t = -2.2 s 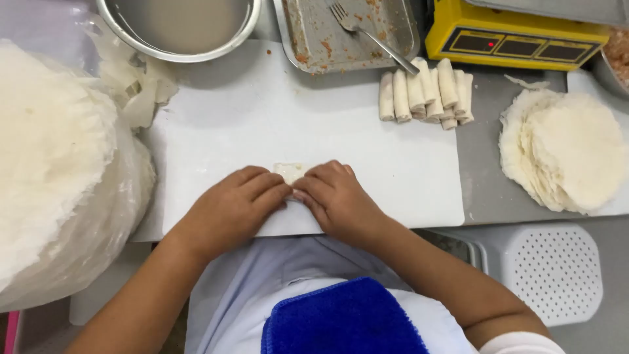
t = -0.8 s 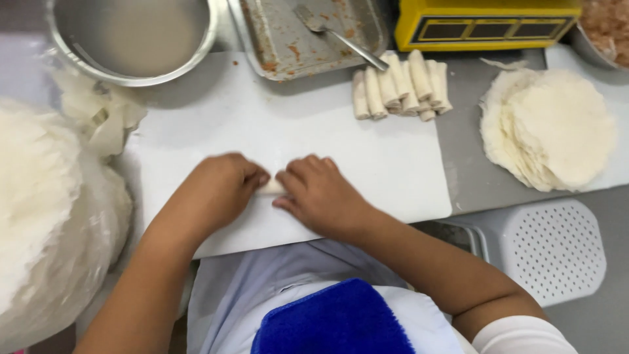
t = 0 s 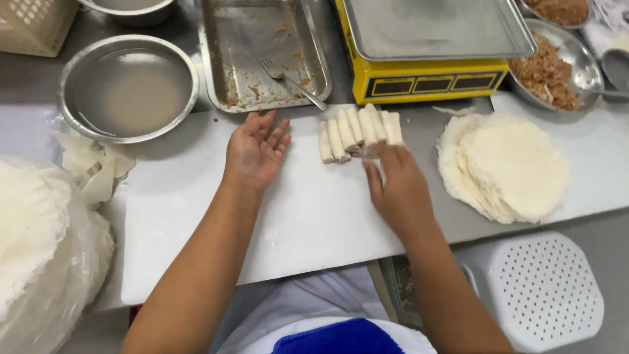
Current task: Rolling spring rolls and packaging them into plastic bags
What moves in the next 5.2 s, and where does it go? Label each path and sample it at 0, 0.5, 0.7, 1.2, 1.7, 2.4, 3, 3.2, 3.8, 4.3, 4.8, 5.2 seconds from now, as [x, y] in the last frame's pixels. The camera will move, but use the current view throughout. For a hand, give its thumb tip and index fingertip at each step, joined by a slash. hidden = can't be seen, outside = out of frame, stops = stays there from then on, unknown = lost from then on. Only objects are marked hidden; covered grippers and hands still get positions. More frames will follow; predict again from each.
torn wrapper scraps: [95, 163] [95, 163] [95, 163] [95, 163] [95, 163] [95, 163] [95, 163] [109, 169] [144, 200] [159, 202] [91, 165] [113, 195]
left hand: [269, 122]/[256, 113] [276, 135]/[263, 125] [224, 158]/[263, 147] [215, 217]/[257, 183] [199, 192]/[204, 130] [222, 260]/[191, 222] [154, 184]/[117, 175] [157, 204]/[135, 187] [147, 204]/[145, 192] [169, 209]/[157, 183] [146, 173]/[135, 180] outside
right hand: [364, 162]/[371, 147] [363, 219]/[369, 203] [366, 223]/[365, 211] [349, 183]/[299, 185] [284, 185]/[271, 176] [281, 153]/[280, 119] [269, 171]/[271, 157] [220, 207]/[199, 182] [174, 186]/[173, 197] [167, 226]/[154, 197] [177, 246]/[164, 203] [275, 277]/[263, 246]

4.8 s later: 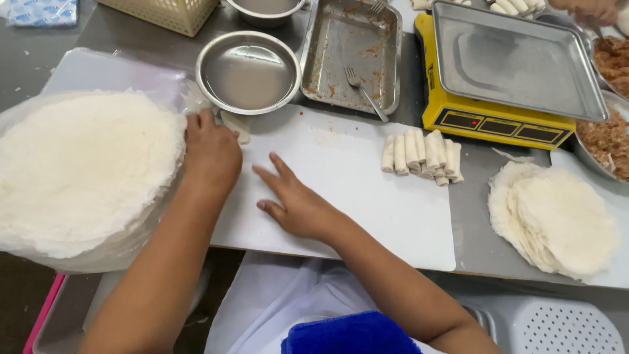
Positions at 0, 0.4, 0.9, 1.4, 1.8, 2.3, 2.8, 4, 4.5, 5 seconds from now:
clear plastic bag: hidden hidden [154, 81] [287, 130] [369, 226] [376, 242] [384, 242] [390, 209] [358, 199] [362, 197]
torn wrapper scraps: [208, 123] [221, 150] stops
left hand: [240, 142]/[228, 146] [157, 53]/[138, 54] [141, 89]/[137, 88] [303, 141]/[301, 144] [350, 203]/[360, 185] [373, 203]/[370, 203] [387, 230]/[382, 231] [372, 195]/[374, 191] [365, 221]/[380, 210] [399, 256]/[412, 239]
right hand: [259, 203]/[255, 167] [329, 254]/[324, 225] [342, 250]/[341, 231] [367, 208]/[351, 187] [388, 203]/[388, 204] [398, 211]/[394, 178] [414, 216]/[394, 197] [410, 214]/[396, 196] [392, 265]/[382, 251] [373, 223]/[363, 204]

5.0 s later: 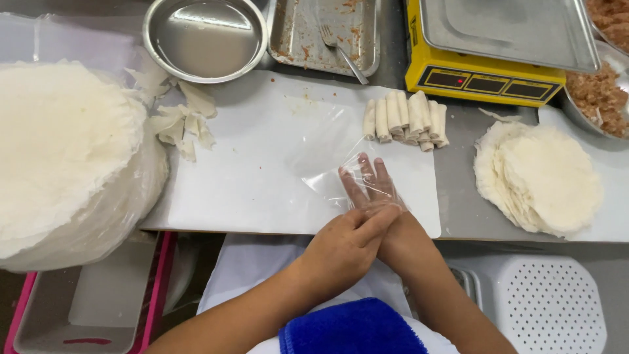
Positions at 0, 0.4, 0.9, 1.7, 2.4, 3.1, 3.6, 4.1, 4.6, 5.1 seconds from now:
clear plastic bag: [344, 167] [352, 179] [334, 177] [324, 204] [245, 157] [257, 154] stops
bunch of spring rolls: hidden hidden hidden hidden [389, 116] [369, 184] [349, 198] [347, 203] [350, 195] [356, 196]
left hand: [383, 228]/[397, 209] [388, 234]/[403, 213] [398, 256]/[420, 258] [262, 177]/[269, 190] [254, 180]/[271, 168] [358, 203]/[355, 186] [340, 191]/[333, 186] [339, 190]/[333, 183] [334, 179]/[329, 175] [367, 219]/[352, 175]
right hand: [357, 194]/[347, 175] [348, 206]/[348, 174] [322, 195]/[311, 175] [289, 236]/[267, 203] [357, 122]/[371, 109] [375, 195]/[379, 176] [360, 217]/[355, 212] [379, 192]/[376, 179] [362, 202]/[363, 182] [375, 194]/[370, 179]

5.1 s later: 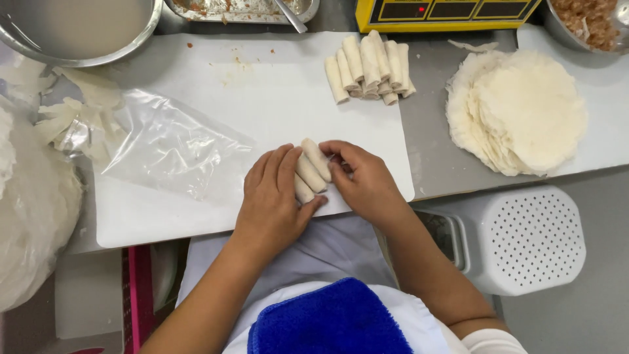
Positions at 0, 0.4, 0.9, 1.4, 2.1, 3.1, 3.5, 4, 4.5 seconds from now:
bunch of spring rolls: [308, 172] [306, 173] [310, 170] [317, 164] [317, 160] [322, 162] [316, 164] stops
spring roll: hidden hidden hidden hidden hidden hidden hidden [352, 110] [380, 107]
left hand: [324, 196]/[297, 149] [318, 190]/[297, 148] [330, 184]/[302, 141] [334, 182]/[316, 131] [336, 172]/[306, 129] [314, 143]/[317, 122] [305, 127]/[311, 112] [337, 101]/[329, 92] [328, 126]/[336, 114]
right hand: [329, 165]/[322, 148] [325, 176]/[319, 154] [364, 85]/[366, 75] [335, 165]/[328, 157] [345, 144]/[339, 129] [339, 77]/[357, 69] [348, 96]/[349, 87] [358, 101]/[362, 93] [396, 127]/[390, 120]

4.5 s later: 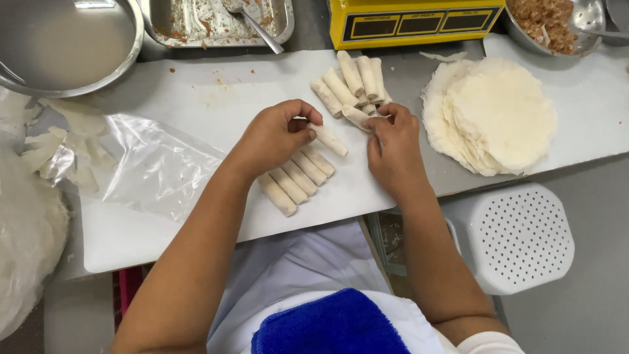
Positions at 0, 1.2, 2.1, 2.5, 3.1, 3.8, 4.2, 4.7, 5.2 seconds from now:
bunch of spring rolls: [297, 175] [295, 169] [302, 169] [298, 172] [299, 174] [300, 173] [304, 168] stops
left hand: [310, 139]/[317, 127] [288, 161]/[278, 121] [271, 167]/[278, 129] [272, 163]/[274, 126] [289, 140]/[291, 119] [281, 166]/[270, 136] [277, 158]/[273, 135] [274, 136]/[293, 128] [292, 154]/[283, 126]
right hand: [375, 136]/[369, 130] [278, 218]/[283, 139] [292, 210]/[293, 197] [284, 225]/[285, 150] [287, 228]/[289, 149] [286, 220]/[285, 149] [290, 208]/[287, 156] [295, 214]/[301, 146] [297, 228]/[312, 136]

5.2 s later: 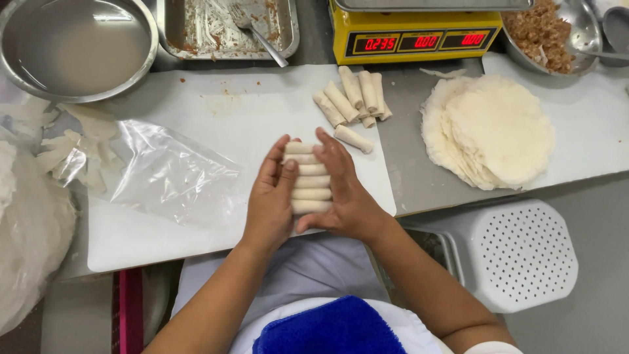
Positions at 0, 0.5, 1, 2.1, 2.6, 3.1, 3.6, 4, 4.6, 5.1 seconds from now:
bunch of spring rolls: [308, 178] [230, 159] [10, 127] [46, 40] [28, 32] [136, 27] [284, 172] [267, 201] [243, 203] [235, 195]
left hand: [293, 164]/[286, 136] [222, 195]/[202, 146] outside [95, 213]/[99, 199] [97, 212]/[100, 200] [201, 250]/[160, 212] [188, 210]/[195, 199] [194, 207]/[194, 184] [205, 217]/[195, 187] [204, 217]/[203, 200]
right hand: [295, 236]/[312, 147] [251, 153]/[246, 108] outside/[0, 76] [23, 30]/[35, 17] [13, 25]/[14, 3] outside [277, 130]/[274, 158] [254, 167]/[253, 171] [229, 164]/[232, 169] [242, 245]/[228, 155]

